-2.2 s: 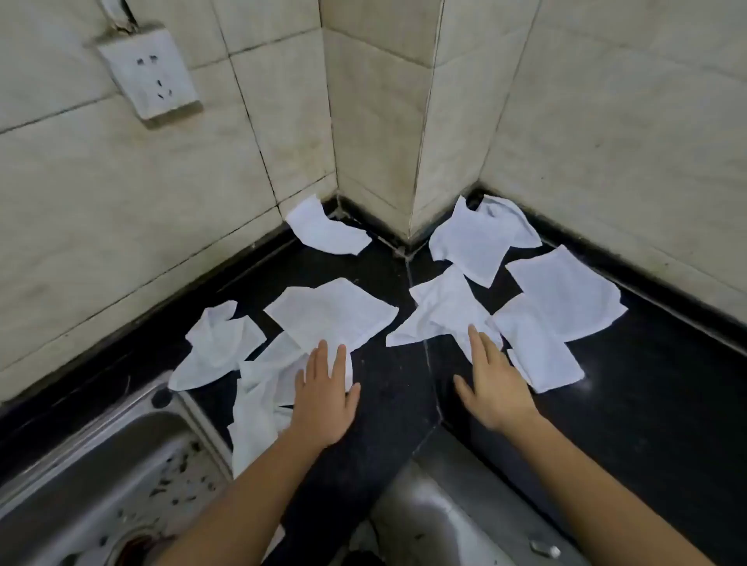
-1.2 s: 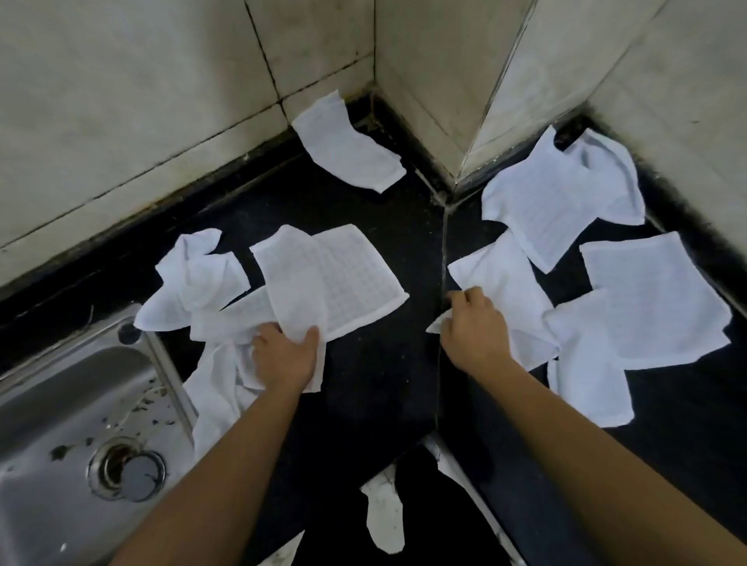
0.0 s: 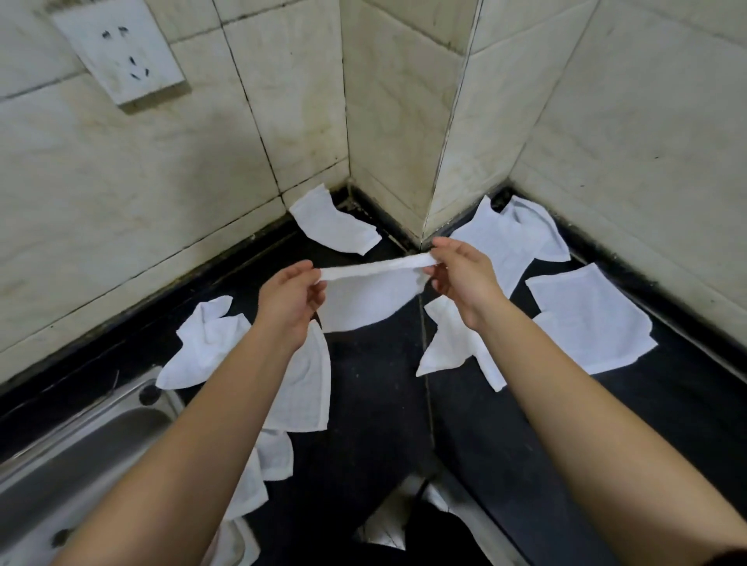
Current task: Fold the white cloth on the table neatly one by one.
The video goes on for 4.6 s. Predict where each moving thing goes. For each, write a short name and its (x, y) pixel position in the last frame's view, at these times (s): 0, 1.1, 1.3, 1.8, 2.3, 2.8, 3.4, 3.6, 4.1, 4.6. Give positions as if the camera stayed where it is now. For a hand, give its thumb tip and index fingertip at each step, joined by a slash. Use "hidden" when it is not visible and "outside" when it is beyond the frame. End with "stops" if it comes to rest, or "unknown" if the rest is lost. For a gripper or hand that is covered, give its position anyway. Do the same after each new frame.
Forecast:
white square cloth: (368, 292) (350, 391) (347, 380) (357, 359) (363, 356) (396, 359) (351, 360) (349, 359) (347, 365) (355, 367)
left hand: (319, 272)/(313, 264) (301, 439)/(301, 446) (295, 391)/(294, 392) (306, 339)/(298, 335) (355, 369)/(348, 336) (384, 371)/(372, 337) (305, 375)/(294, 344) (304, 374)/(293, 344) (308, 367)/(294, 339) (345, 386)/(334, 350)
right hand: (437, 252)/(430, 243) (411, 431)/(408, 426) (407, 390)/(415, 404) (403, 334)/(411, 336) (399, 353)/(416, 363) (427, 356)/(433, 359) (332, 379)/(338, 366) (328, 375)/(337, 362) (374, 366)/(375, 345) (366, 372)/(374, 336)

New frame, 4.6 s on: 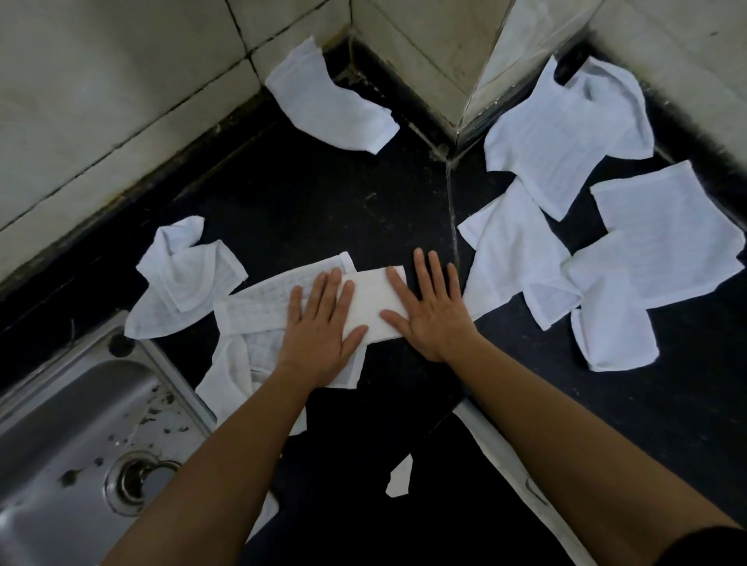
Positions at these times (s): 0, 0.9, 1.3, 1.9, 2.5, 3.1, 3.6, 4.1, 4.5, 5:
white square cloth: (373, 305) (425, 292) (429, 332) (547, 440) outside outside hidden hidden outside outside
left hand: (361, 326)/(344, 282) (308, 276)/(285, 265) (343, 274)/(396, 292) (519, 426)/(542, 378) outside outside unknown
right hand: (387, 310)/(395, 263) (427, 277)/(428, 275) (465, 327)/(438, 302) (601, 459)/(587, 417) outside unknown

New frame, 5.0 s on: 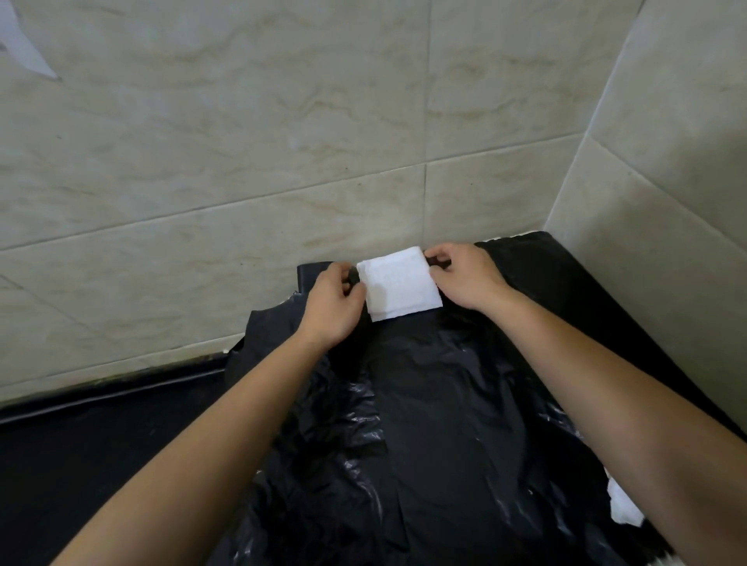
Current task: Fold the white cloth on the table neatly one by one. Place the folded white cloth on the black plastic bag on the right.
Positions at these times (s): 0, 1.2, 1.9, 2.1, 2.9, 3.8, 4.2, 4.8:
left hand: (360, 283)/(350, 267) outside outside outside outside outside outside unknown
right hand: (433, 269)/(425, 258) outside outside outside outside outside outside outside

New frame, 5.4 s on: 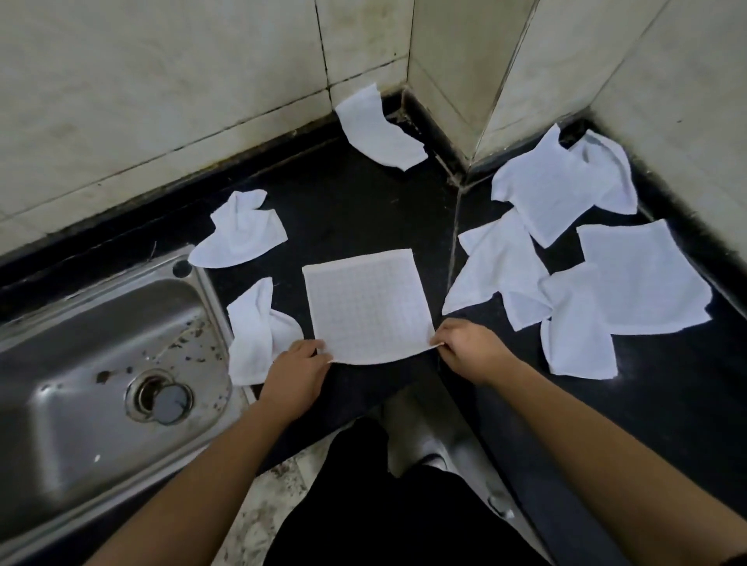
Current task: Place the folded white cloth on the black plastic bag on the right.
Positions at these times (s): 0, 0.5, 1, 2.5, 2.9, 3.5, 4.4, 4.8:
white square cloth: (368, 307) (361, 281) (360, 275) (339, 276) (336, 285) (344, 286) (349, 287) (405, 244)
left hand: (322, 372)/(324, 363) (304, 271)/(298, 272) (316, 267)/(311, 256) (271, 272)/(277, 274) (273, 272)/(278, 274) (312, 272)/(307, 258) (335, 293)/(334, 285) (390, 236)/(392, 234)
right hand: (440, 344)/(432, 342) (411, 257)/(410, 252) (404, 246)/(412, 229) (349, 260)/(349, 246) (324, 314)/(321, 294) (357, 296)/(367, 260) (369, 284)/(372, 278) (431, 251)/(430, 249)

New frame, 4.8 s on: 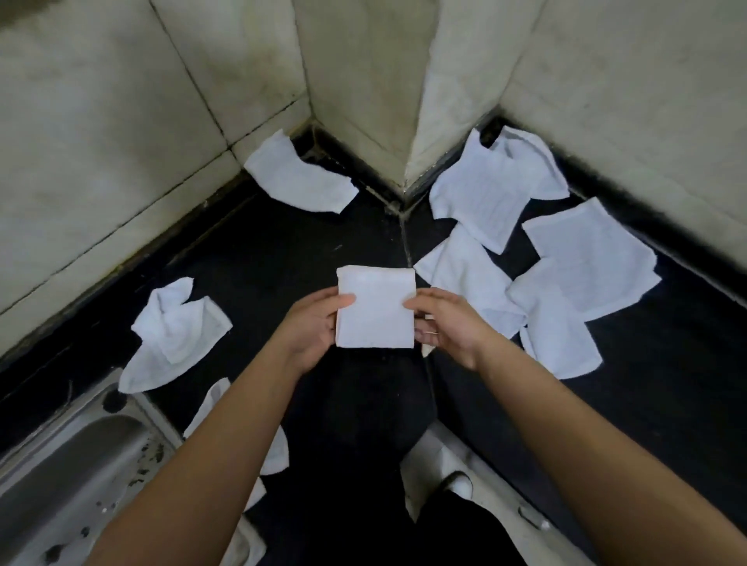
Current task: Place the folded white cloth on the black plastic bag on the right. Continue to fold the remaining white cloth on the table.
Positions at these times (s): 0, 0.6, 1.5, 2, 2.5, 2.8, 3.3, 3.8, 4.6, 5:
white square cloth: (376, 307) outside hidden hidden hidden hidden hidden hidden hidden hidden
left hand: (357, 300)/(357, 292) outside unknown
right hand: (405, 305)/(402, 299) outside unknown

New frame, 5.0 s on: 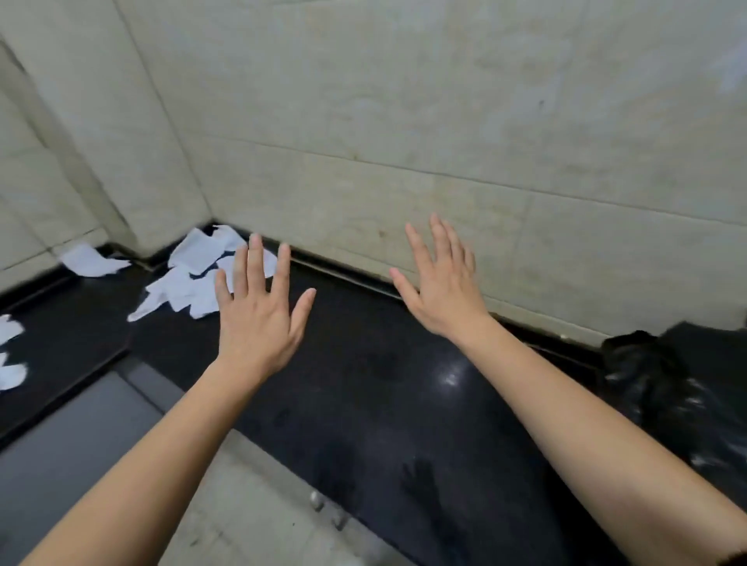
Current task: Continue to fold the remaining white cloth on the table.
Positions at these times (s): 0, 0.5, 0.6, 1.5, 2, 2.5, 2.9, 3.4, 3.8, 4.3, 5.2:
white square cloth: (11, 375) (11, 375) (11, 375) (11, 375) outside (2, 343) (61, 337) (62, 344) (80, 351) (44, 275) (70, 331)
left hand: (308, 294)/(280, 257) (38, 347)/(13, 316) (31, 354)/(6, 325) outside outside outside outside outside (55, 332)/(74, 310) outside (13, 334)/(18, 335)
right hand: (396, 272)/(413, 231) (149, 306)/(162, 274) (138, 311)/(149, 281) (35, 324)/(36, 307) (3, 381)/(7, 381) (32, 312)/(42, 317) (91, 306)/(107, 302) (90, 315)/(105, 305) (109, 322)/(113, 323) (61, 246)/(62, 246) (92, 311)/(95, 309)

